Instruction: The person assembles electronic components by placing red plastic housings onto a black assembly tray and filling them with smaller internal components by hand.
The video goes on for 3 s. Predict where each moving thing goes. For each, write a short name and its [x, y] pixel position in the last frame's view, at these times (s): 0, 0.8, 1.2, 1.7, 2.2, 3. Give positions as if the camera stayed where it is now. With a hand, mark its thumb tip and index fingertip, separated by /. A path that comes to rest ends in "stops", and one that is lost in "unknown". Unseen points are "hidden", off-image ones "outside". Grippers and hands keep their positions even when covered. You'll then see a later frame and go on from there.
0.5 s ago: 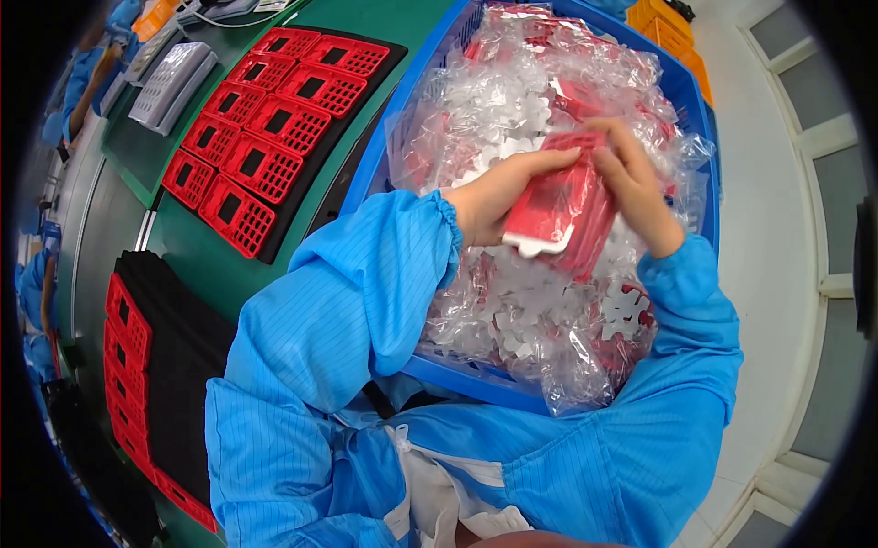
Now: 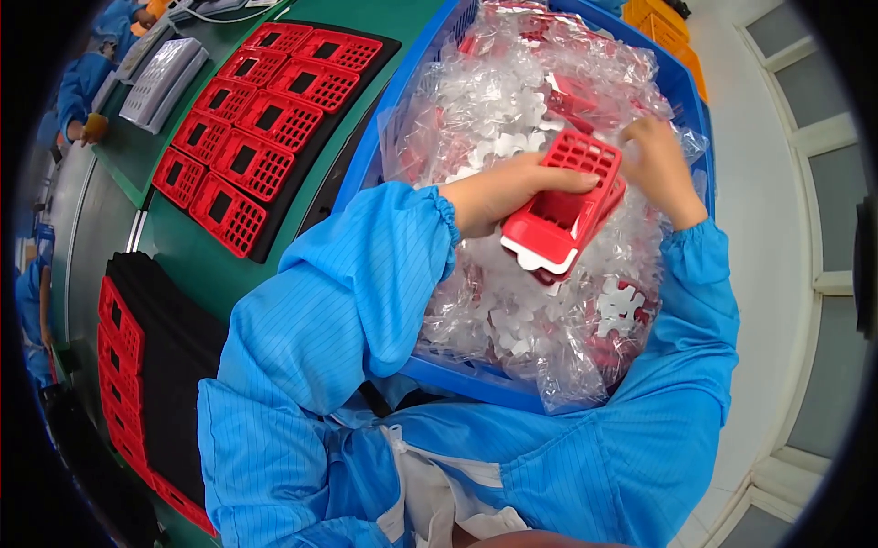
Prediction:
stack of red plastic housings: [564, 205] [554, 228] [548, 207] [538, 161] [520, 132] [545, 153]
white protective insert: [536, 256] [509, 278] [527, 246] [550, 180] [592, 158] hidden
left hand: [597, 182]/[595, 182] [581, 245]/[583, 177] [574, 159]/[570, 169] [527, 118]/[553, 128] [492, 93]/[521, 101] [504, 118]/[548, 121]
right hand: [628, 139]/[633, 134] [595, 176]/[612, 183] [592, 159]/[598, 178] [574, 193]/[586, 163] [610, 186]/[606, 167] [584, 212]/[577, 186]

